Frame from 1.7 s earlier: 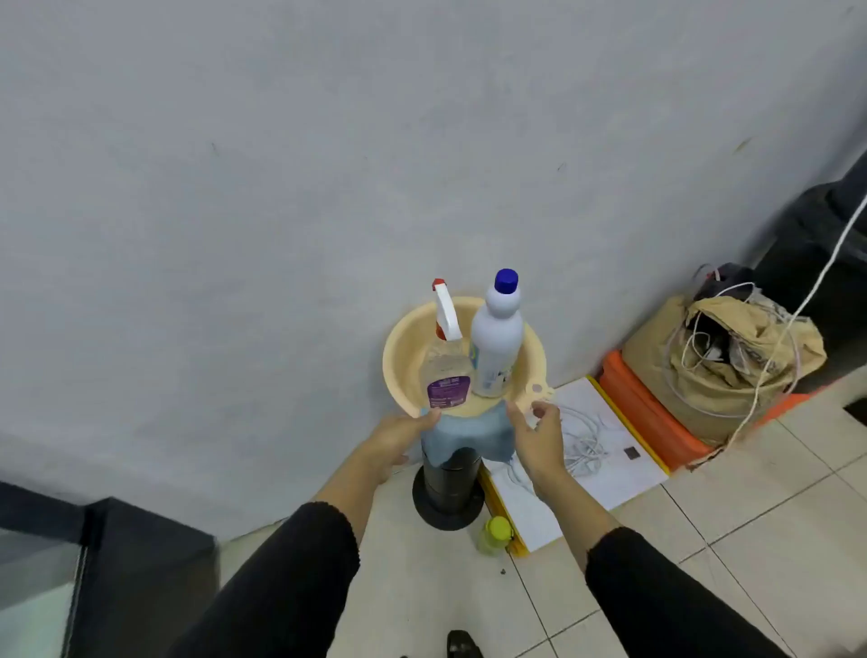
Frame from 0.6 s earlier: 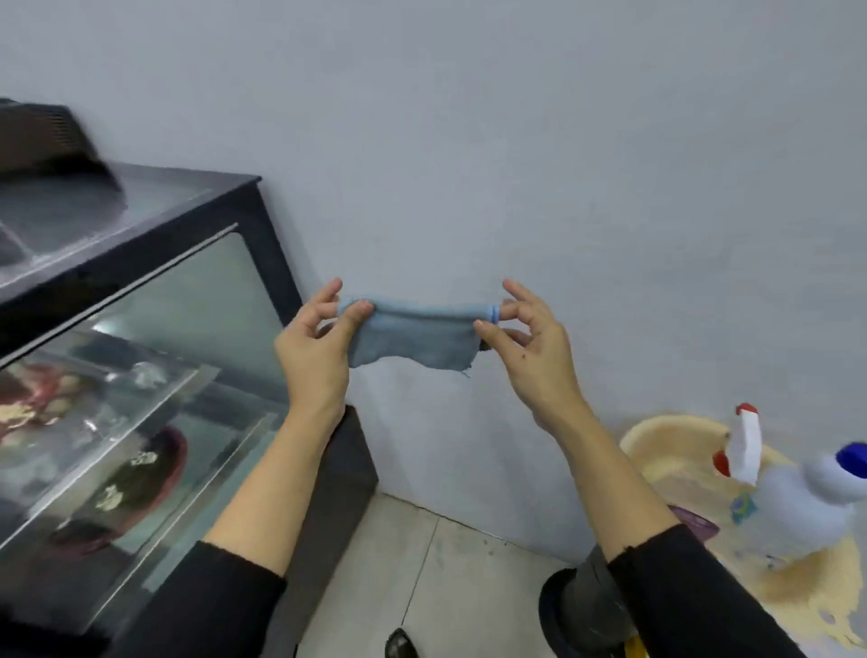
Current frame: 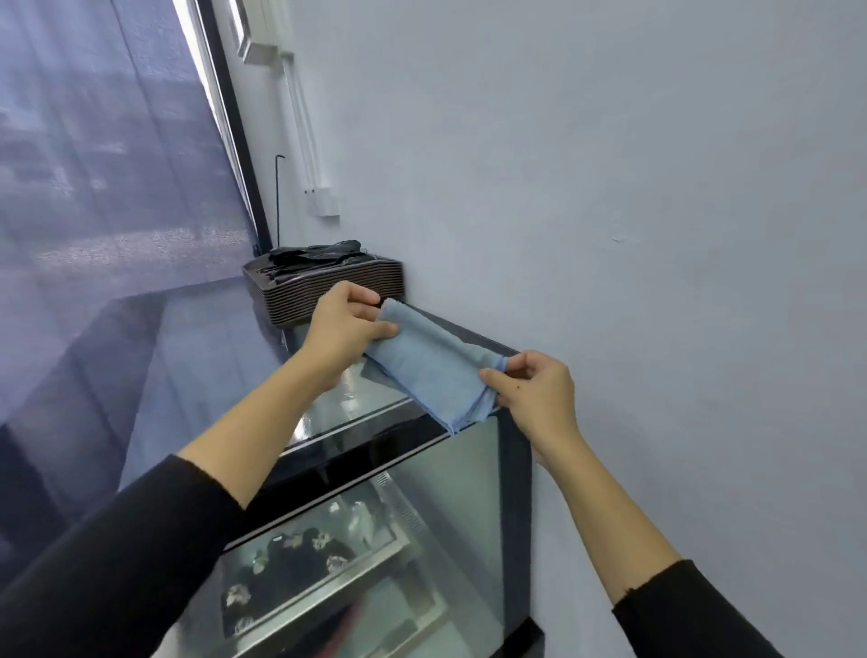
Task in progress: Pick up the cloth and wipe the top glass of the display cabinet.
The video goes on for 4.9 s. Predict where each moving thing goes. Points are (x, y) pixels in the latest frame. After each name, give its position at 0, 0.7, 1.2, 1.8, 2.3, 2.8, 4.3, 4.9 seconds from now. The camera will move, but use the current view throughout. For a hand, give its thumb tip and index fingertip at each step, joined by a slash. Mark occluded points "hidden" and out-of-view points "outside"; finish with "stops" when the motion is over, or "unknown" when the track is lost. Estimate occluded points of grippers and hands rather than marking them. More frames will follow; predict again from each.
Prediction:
light blue cleaning cloth: (433, 365) (451, 364) (414, 390) (414, 395) (412, 356) (331, 369) (324, 394) (259, 469)
left hand: (398, 330)/(380, 304) (342, 385)/(330, 391) (246, 430)/(217, 415) (256, 374)/(241, 368) (252, 373)/(223, 369) (255, 373)/(225, 368) (80, 474)/(61, 460) (47, 506)/(36, 478)
right hand: (484, 374)/(493, 376) (408, 332)/(412, 323) (389, 380)/(368, 373) (385, 380)/(375, 370) (390, 351)/(395, 337) (315, 370)/(300, 353) (294, 397)/(298, 375) (218, 470)/(219, 438)

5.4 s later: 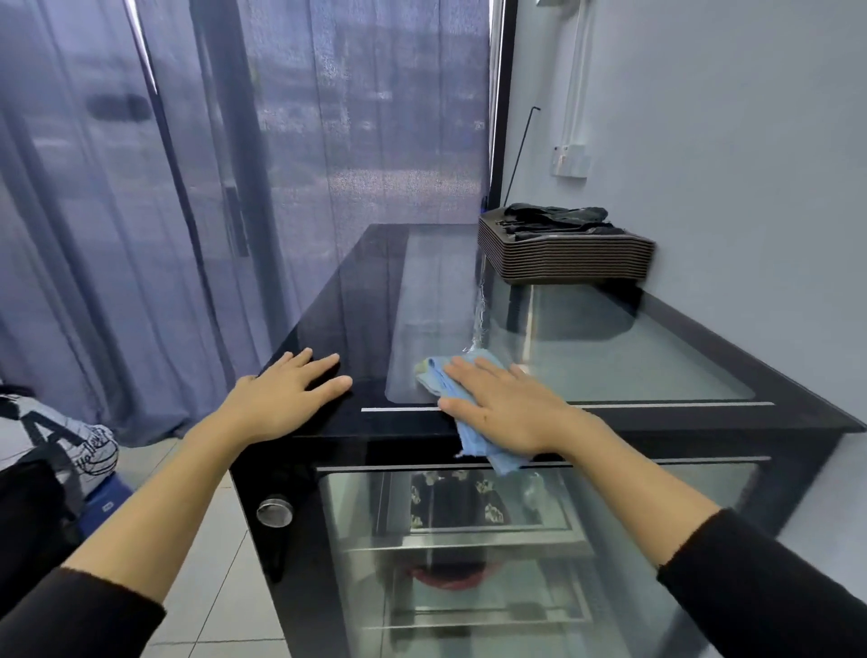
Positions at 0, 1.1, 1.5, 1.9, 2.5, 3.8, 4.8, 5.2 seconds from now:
light blue cleaning cloth: (477, 408) (377, 392) (477, 358) (502, 386) (444, 396) (351, 327) (553, 340) (475, 309)
left hand: (348, 377)/(337, 352) (338, 335)/(347, 318) (349, 316)/(362, 313) (353, 306)/(375, 302) (356, 307)/(383, 301) (387, 291)/(413, 293) (460, 267)/(486, 267) (459, 268)/(485, 268)
right hand: (448, 398)/(449, 362) (351, 385)/(372, 353) (452, 347)/(485, 350) (483, 364)/(516, 397) (423, 370)/(479, 387) (347, 313)/(384, 309) (543, 318)/(582, 338) (464, 291)/(509, 300)

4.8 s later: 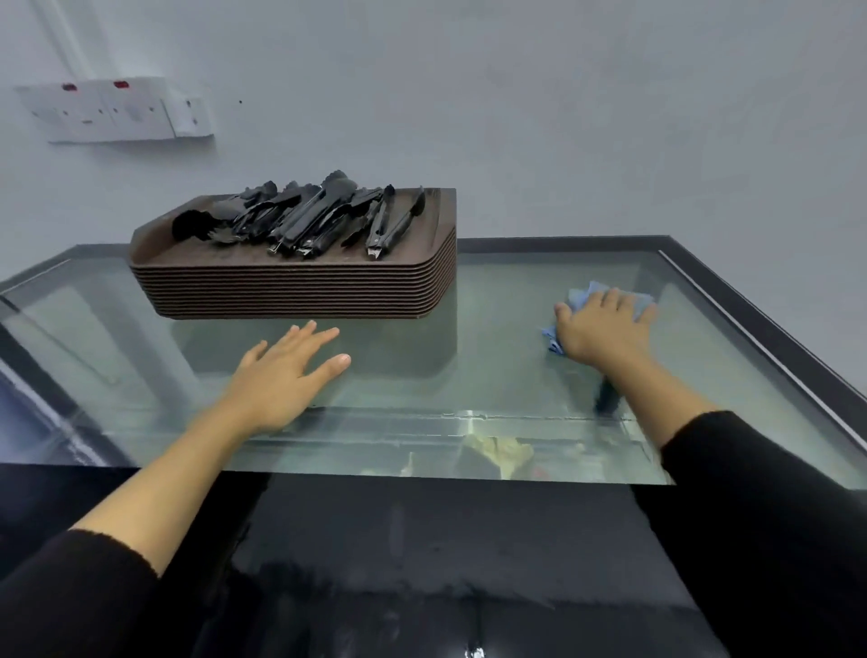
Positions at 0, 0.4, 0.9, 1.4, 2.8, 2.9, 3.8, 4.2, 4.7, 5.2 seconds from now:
light blue cleaning cloth: (596, 317) (531, 365) (508, 405) (448, 470) (484, 575) (425, 525) (238, 613) (229, 436) (315, 373) (299, 360)
left hand: (344, 357)/(340, 328) (342, 360)/(338, 330) (343, 361)/(339, 331) (337, 371)/(334, 339) outside/(38, 514) outside/(29, 488) outside outside/(8, 379) (69, 385)/(94, 360) (71, 384)/(97, 354)
right hand: (565, 309)/(602, 297) (514, 360)/(515, 324) (491, 408)/(477, 356) (426, 475)/(425, 416) (445, 565)/(467, 489) (375, 519)/(422, 464) (188, 603)/(237, 514) (175, 440)/(247, 413) (282, 370)/(331, 351) (264, 358)/(319, 335)

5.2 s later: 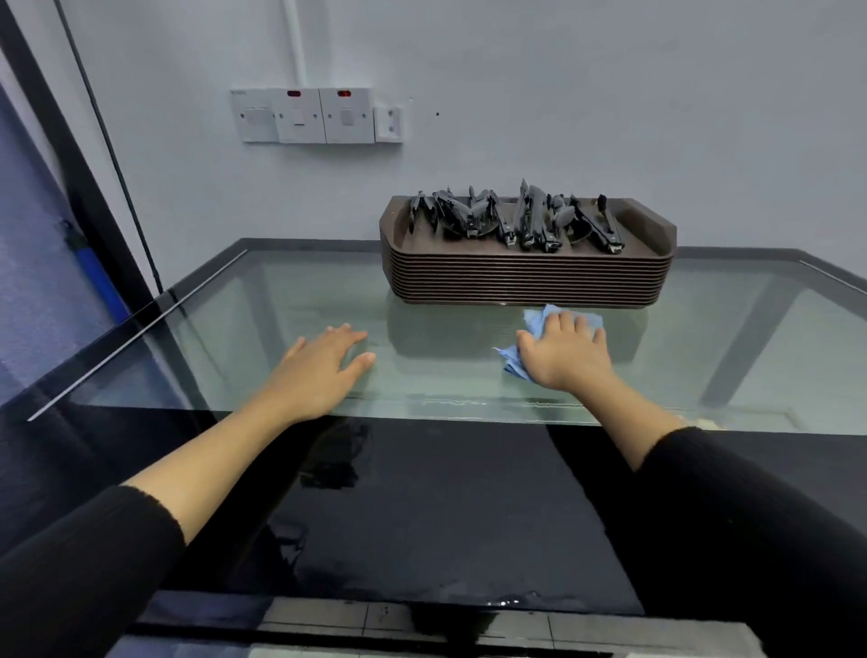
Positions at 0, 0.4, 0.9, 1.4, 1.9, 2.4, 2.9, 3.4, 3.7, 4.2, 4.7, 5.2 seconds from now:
light blue cleaning cloth: (547, 341) (482, 407) (423, 451) (391, 452) (377, 405) (329, 300) (298, 293) (303, 254) (234, 283) (293, 300) (304, 305) (272, 374)
left hand: (370, 353)/(365, 330) (359, 384)/(362, 351) (282, 419)/(302, 381) (214, 474)/(249, 422) (225, 425)/(250, 389) (220, 296)/(217, 288) (220, 290)/(217, 277) (207, 285)/(215, 277) (187, 280)/(174, 270) (156, 334)/(144, 315) (103, 386)/(114, 354) (26, 441)/(32, 399)
right hand: (525, 337)/(553, 320) (470, 405)/(457, 363) (399, 450)/(402, 400) (359, 454)/(382, 408) (345, 397)/(376, 387) (312, 294)/(334, 285) (281, 288)/(295, 273) (283, 251)/(317, 244) (215, 280)/(229, 264) (272, 299)/(297, 288) (282, 306)/(307, 300) (245, 376)/(267, 348)

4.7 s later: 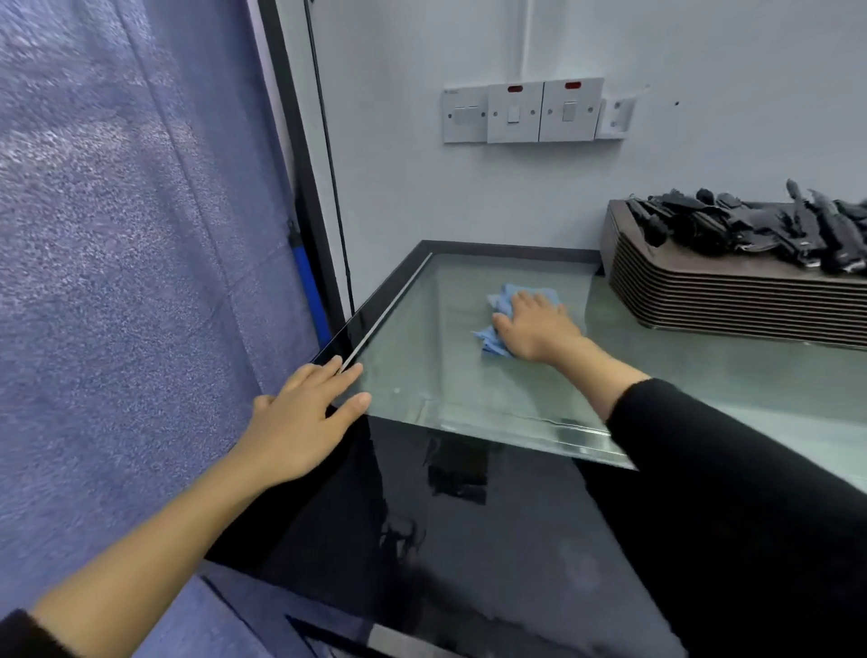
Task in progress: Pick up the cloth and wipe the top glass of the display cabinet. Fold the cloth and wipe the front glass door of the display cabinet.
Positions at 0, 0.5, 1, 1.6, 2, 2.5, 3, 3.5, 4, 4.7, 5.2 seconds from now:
light blue cleaning cloth: (516, 319) (517, 399) (366, 511) (740, 636) (772, 627) (843, 629) outside (823, 613) outside outside outside
left hand: (367, 394)/(364, 358) (320, 445)/(307, 398) (317, 446)/(335, 426) (644, 521)/(606, 538) (706, 504)/(652, 558) (834, 528)/(764, 484) outside (818, 580)/(760, 523) outside outside outside
right hand: (499, 318)/(515, 313) (499, 400)/(505, 367) (335, 509)/(369, 441) (717, 635)/(710, 527) (806, 520)/(814, 546) outside outside outside outside outside outside

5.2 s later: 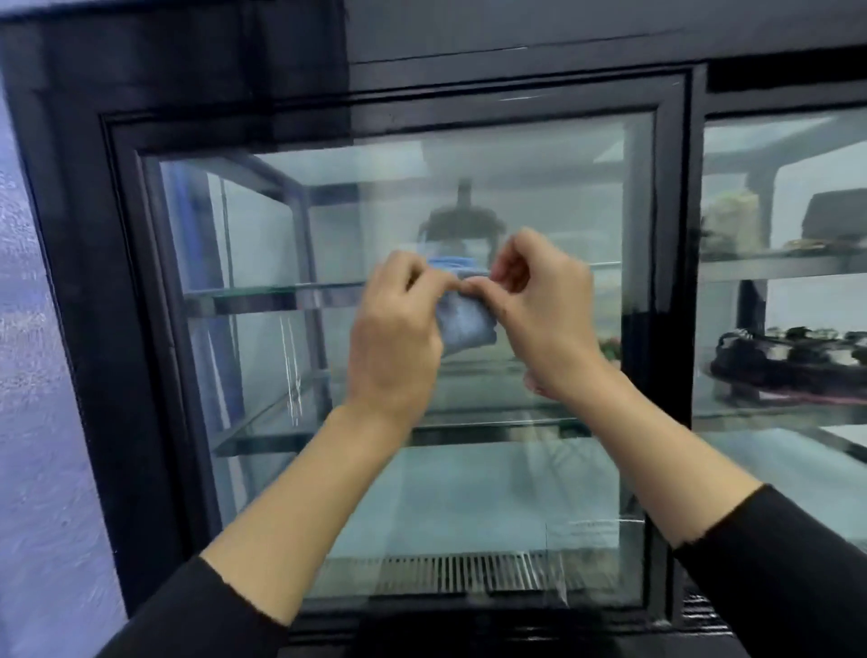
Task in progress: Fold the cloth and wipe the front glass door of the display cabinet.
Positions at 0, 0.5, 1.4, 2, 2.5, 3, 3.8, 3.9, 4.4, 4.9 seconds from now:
light blue cleaning cloth: (458, 305) (304, 271) (272, 416) (364, 413) (377, 206) (438, 185) (554, 166) (571, 280) (493, 613) (468, 622)
left hand: (427, 299)/(445, 285) (331, 307)/(315, 245) (315, 480)/(303, 397) (388, 458)/(395, 399) (411, 239)/(402, 177) (460, 222)/(466, 163) (581, 210)/(579, 148) (595, 319)/(598, 262) (478, 644)/(513, 595) (438, 639)/(490, 606)
right hand: (465, 279)/(499, 277) (576, 311)/(604, 262) (581, 336)/(628, 269) (584, 337)/(627, 275) (598, 342)/(627, 280) (650, 335)/(706, 284) (665, 354)/(698, 298) (665, 387)/(696, 332) (551, 653)/(563, 581) (537, 654)/(562, 583)

